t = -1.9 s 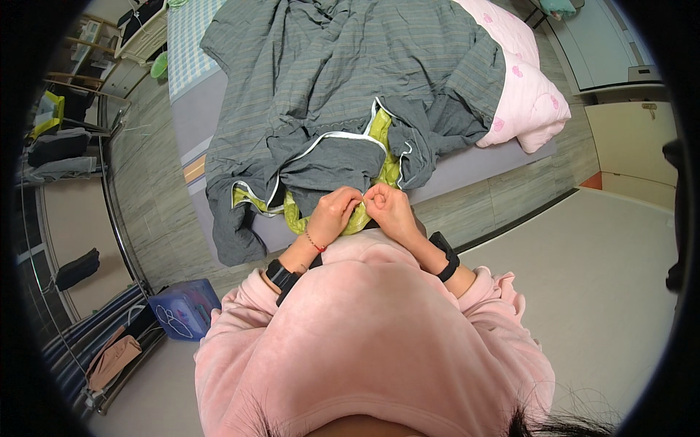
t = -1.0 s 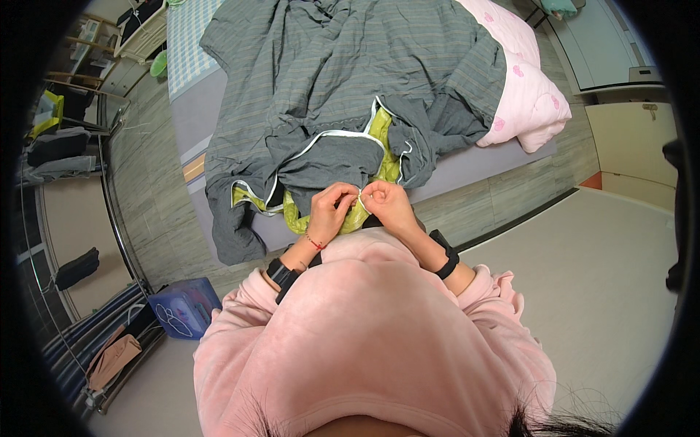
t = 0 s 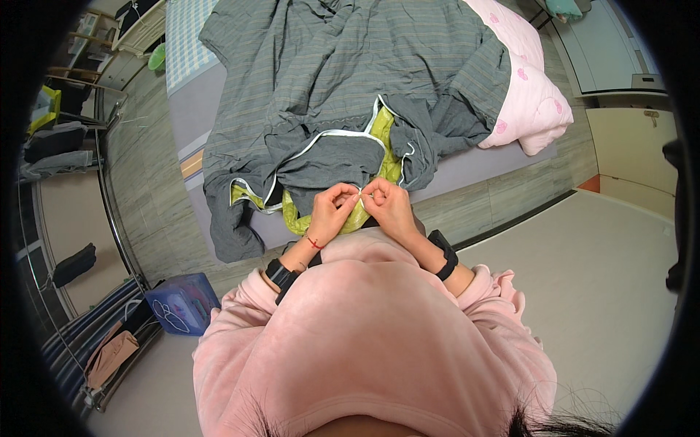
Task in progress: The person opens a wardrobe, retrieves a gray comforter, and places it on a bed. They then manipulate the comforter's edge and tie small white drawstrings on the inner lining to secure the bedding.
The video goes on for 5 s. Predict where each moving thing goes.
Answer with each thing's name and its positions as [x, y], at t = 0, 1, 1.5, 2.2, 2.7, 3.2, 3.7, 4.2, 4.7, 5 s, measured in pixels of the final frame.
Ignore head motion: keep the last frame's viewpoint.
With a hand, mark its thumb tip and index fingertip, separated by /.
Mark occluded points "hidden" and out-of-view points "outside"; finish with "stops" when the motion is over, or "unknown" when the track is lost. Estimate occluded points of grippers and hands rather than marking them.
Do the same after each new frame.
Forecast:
right hand: [365, 197]/[367, 195] [363, 198]/[364, 199] [364, 199]/[367, 201] [362, 207]/[365, 211] [364, 202]/[366, 205] [365, 201]/[367, 202] [363, 203]/[365, 204] [369, 195]/[368, 199] [369, 196]/[378, 203] [369, 194]/[378, 202]

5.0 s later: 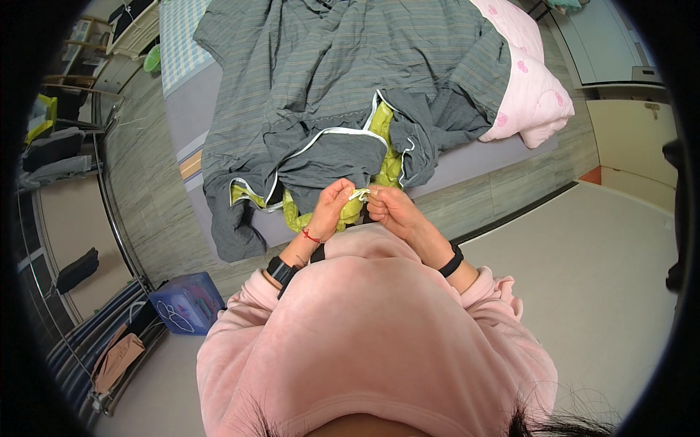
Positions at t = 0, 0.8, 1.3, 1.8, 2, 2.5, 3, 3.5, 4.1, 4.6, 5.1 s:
right hand: [370, 192]/[379, 200] [367, 191]/[366, 192] [379, 183]/[380, 179] [385, 181]/[386, 179] [376, 184]/[376, 182] [390, 179]/[388, 172] [374, 191]/[375, 189] [365, 194]/[364, 192] [366, 189]/[364, 188] [366, 181]/[362, 184] [367, 177]/[362, 184]

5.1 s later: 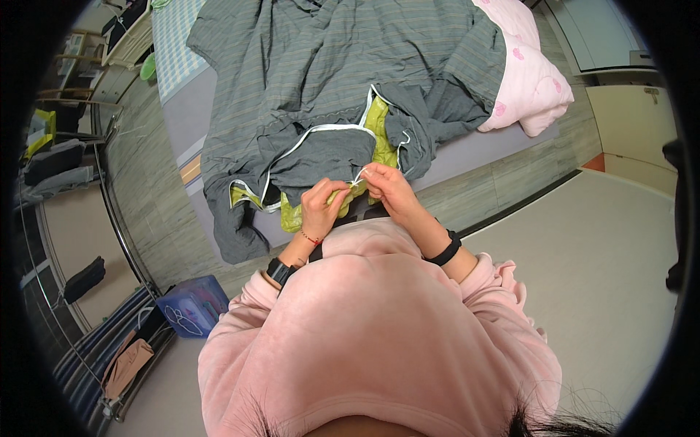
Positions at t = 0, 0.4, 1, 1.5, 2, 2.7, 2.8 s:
left hand: [346, 191]/[344, 188] [346, 187]/[345, 185] [340, 183]/[340, 181] [337, 182]/[338, 180] [330, 181]/[335, 180] [318, 189]/[321, 182] [323, 192]/[326, 183]
right hand: [362, 173]/[358, 180] [371, 165]/[362, 170] [351, 187]/[355, 183] [348, 189]/[348, 192] [345, 181]/[347, 177] [416, 129]/[415, 130] [419, 126]/[418, 126]

